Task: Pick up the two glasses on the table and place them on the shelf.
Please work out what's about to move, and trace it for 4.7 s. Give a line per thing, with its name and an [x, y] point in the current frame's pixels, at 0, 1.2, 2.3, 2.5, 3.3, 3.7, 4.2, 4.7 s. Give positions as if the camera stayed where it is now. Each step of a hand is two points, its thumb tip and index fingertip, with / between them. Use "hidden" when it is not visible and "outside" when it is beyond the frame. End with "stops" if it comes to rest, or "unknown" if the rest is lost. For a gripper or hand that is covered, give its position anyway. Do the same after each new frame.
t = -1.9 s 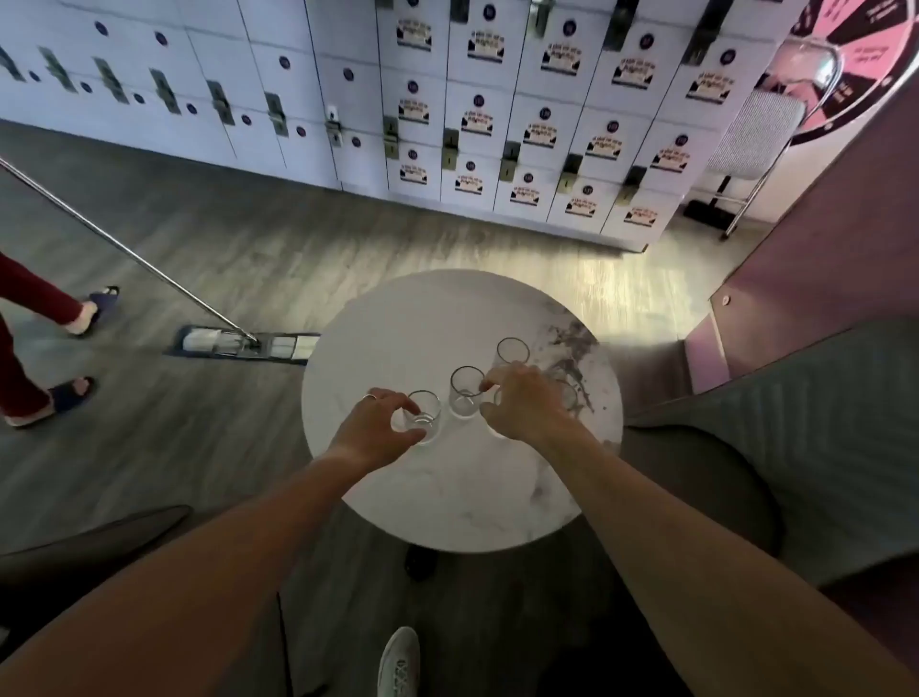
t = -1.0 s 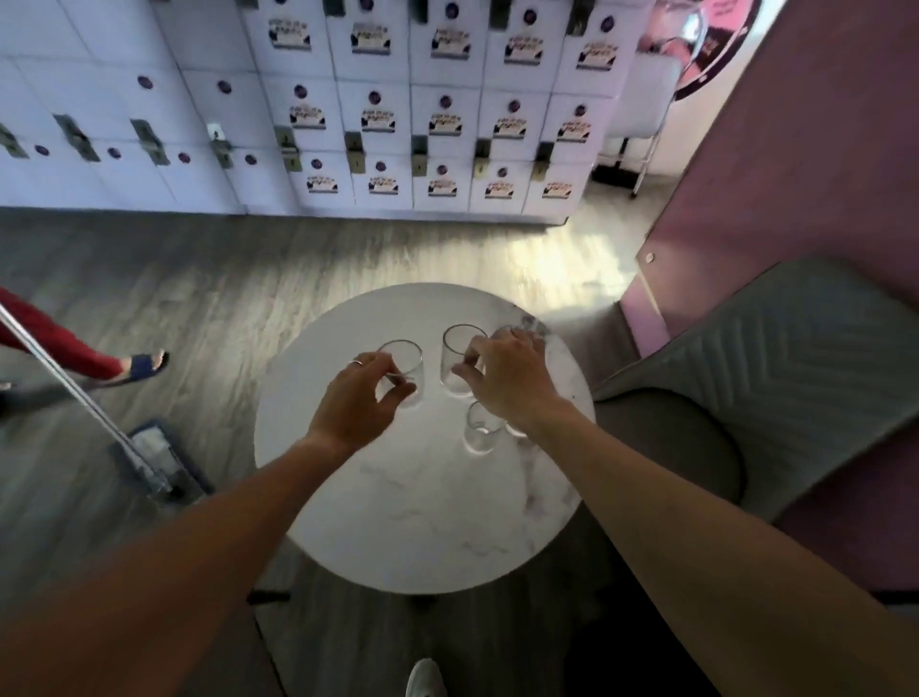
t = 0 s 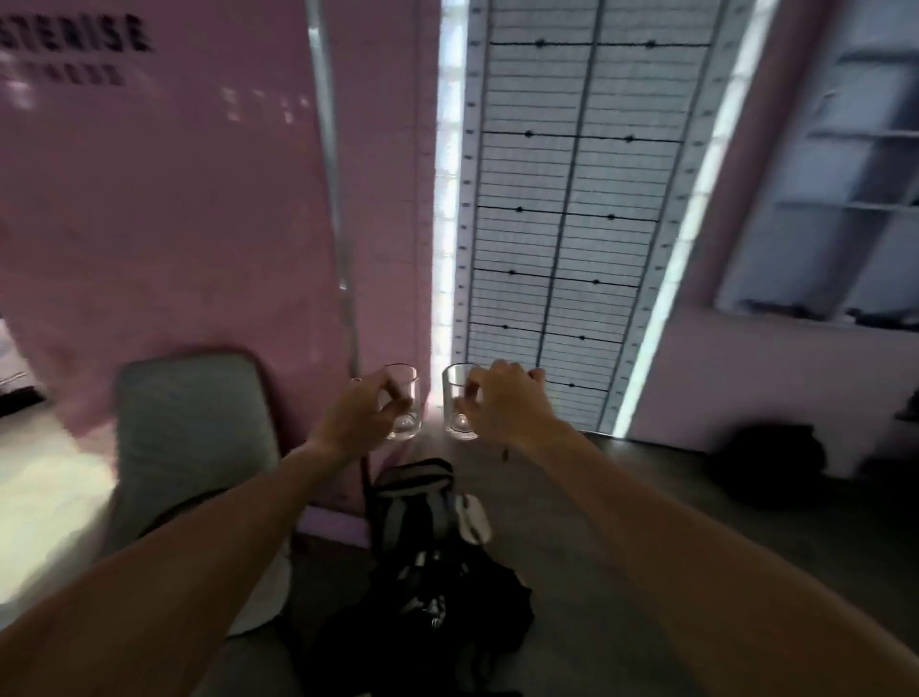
clear drinking glass: [401, 401] [782, 324] [859, 269] [857, 257] [871, 216] [866, 196] [831, 175] [809, 180]
clear drinking glass: [462, 401] [840, 344] [902, 279] [896, 267] [903, 221] [897, 202] [856, 182] [831, 182]
left hand: [420, 405]/[410, 403] [788, 332]/[775, 330] [859, 274]/[847, 274] [856, 262]/[848, 261] [870, 219]/[862, 217] [864, 196]/[856, 195] [831, 173]/[824, 173] [809, 178]/[805, 177]
right hand: [472, 395]/[484, 391] [840, 337]/[852, 345] [900, 275]/[906, 281] [895, 263]/[899, 270] [904, 218]/[906, 223] [893, 199]/[895, 201] [854, 176]/[856, 179] [828, 178]/[831, 180]

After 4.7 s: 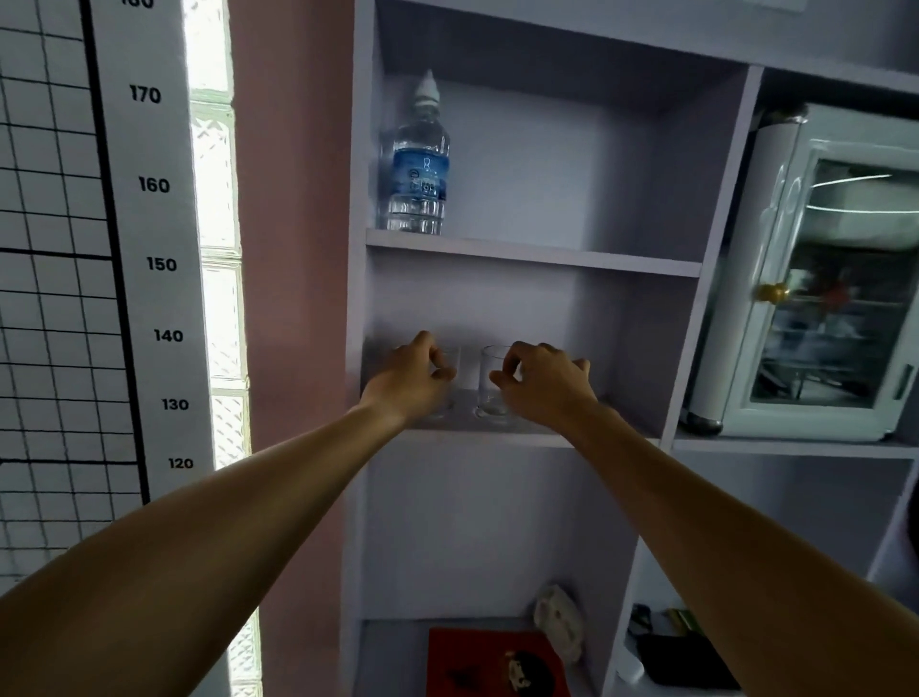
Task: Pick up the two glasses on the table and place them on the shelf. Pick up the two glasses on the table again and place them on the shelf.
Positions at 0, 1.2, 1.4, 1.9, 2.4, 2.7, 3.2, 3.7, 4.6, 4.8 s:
clear drinking glass: [438, 381] [403, 357] [406, 360] [373, 385] stops
clear drinking glass: [497, 384] [444, 361] [447, 363] [415, 378] hidden hidden hidden hidden hidden hidden
left hand: [450, 369]/[439, 365] [407, 368]/[409, 342] [404, 382]/[403, 373] [209, 515]/[199, 502] unknown
right hand: [494, 370]/[504, 375] [443, 357]/[453, 328] [447, 366]/[460, 338] [267, 463]/[270, 451] unknown

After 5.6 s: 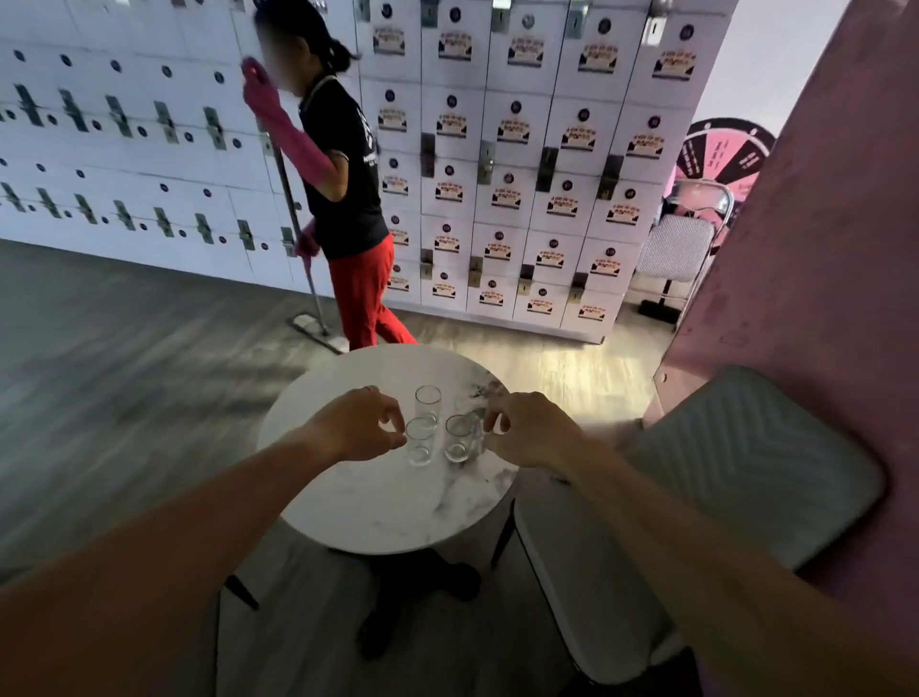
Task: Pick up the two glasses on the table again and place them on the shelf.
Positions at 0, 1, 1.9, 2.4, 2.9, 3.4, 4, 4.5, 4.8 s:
clear drinking glass: [419, 441] [420, 437] [695, 405] hidden hidden hidden hidden hidden hidden
clear drinking glass: [459, 438] [454, 432] [788, 461] hidden hidden hidden hidden hidden hidden
left hand: [405, 440]/[403, 436] [417, 452]/[412, 446] [718, 431]/[706, 420] unknown
right hand: [488, 438]/[486, 433] [445, 440]/[454, 442] [787, 470]/[806, 491] unknown

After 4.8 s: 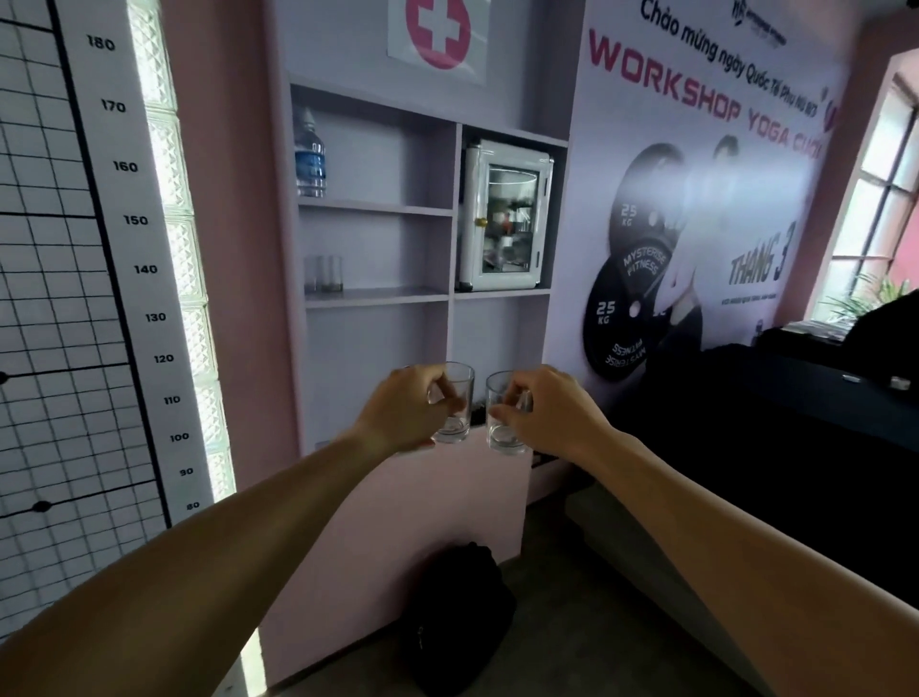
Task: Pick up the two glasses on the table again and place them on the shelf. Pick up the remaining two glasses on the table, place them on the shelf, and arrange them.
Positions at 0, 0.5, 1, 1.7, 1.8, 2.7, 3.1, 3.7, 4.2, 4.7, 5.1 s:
clear drinking glass: [452, 401] [392, 308] [360, 284] [349, 274] [348, 273] [336, 270] [334, 270] [331, 269] hidden hidden hidden
clear drinking glass: [507, 411] [433, 320] [393, 294] [374, 275] [371, 275] [356, 272] [353, 271] [354, 270] hidden hidden hidden
left hand: [461, 402]/[451, 404] [401, 308]/[392, 312] [363, 286]/[357, 289] [341, 275]/[339, 278] [342, 272]/[335, 275] [326, 280]/[317, 265] [320, 282]/[317, 275] [277, 301]/[267, 298] outside unknown
right hand: [488, 409]/[505, 410] [421, 319]/[431, 321] [384, 294]/[391, 295] [364, 275]/[368, 277] [361, 275]/[364, 276] [350, 278]/[352, 257] [347, 281]/[345, 270] [307, 294]/[304, 291] outside unknown

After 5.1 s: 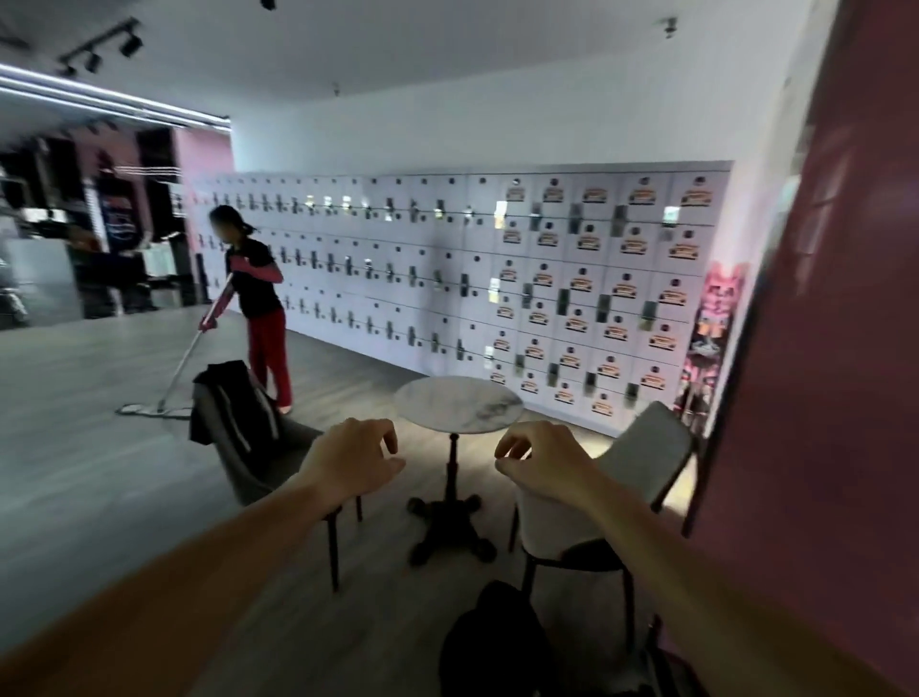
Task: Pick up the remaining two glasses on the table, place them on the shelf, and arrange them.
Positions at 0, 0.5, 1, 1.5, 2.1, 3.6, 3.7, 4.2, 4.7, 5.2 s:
clear drinking glass: hidden hidden hidden hidden [478, 394] [478, 394] [478, 394] [480, 390] [501, 351] [529, 337]
left hand: [403, 454]/[394, 446] [350, 415]/[342, 410] [377, 369]/[373, 366] [468, 360]/[464, 357] [438, 341]/[435, 338] [469, 384]/[468, 380] [471, 390]/[471, 385] [484, 391]/[480, 389] [499, 356]/[505, 347] [524, 347]/[542, 332]
right hand: [494, 460]/[493, 457] [418, 402]/[415, 402] [422, 370]/[422, 368] [512, 369]/[512, 368] [476, 347]/[474, 346] [483, 379]/[482, 379] [482, 385]/[481, 385] [481, 385]/[482, 387] [498, 346]/[501, 348] [527, 328]/[532, 332]

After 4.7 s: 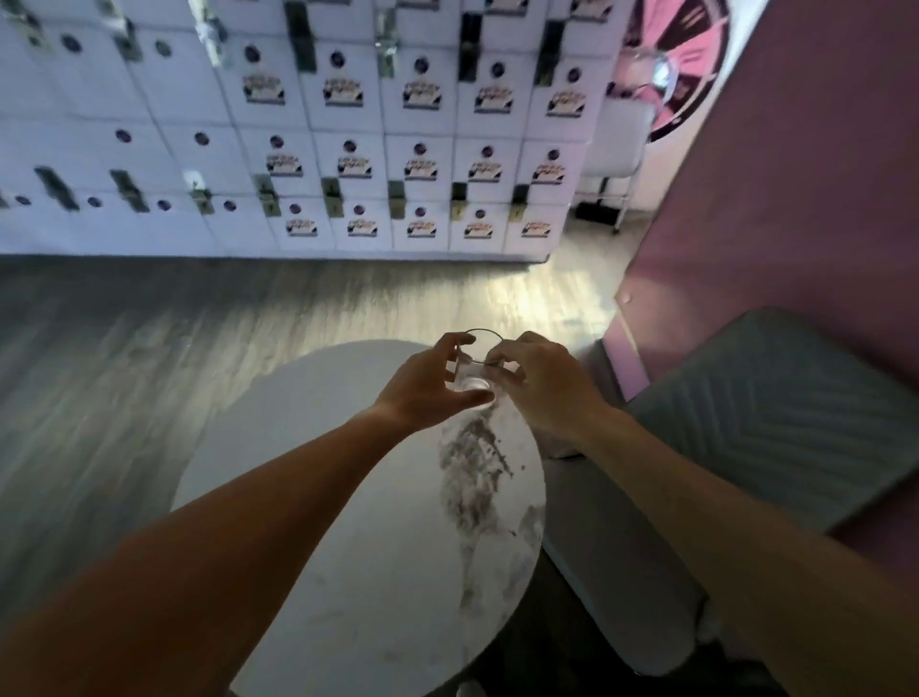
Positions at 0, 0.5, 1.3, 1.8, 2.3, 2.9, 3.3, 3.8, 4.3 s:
clear drinking glass: [478, 365] outside hidden hidden hidden hidden hidden hidden hidden
left hand: [494, 399]/[474, 340] outside unknown
right hand: [483, 370]/[485, 365] outside unknown

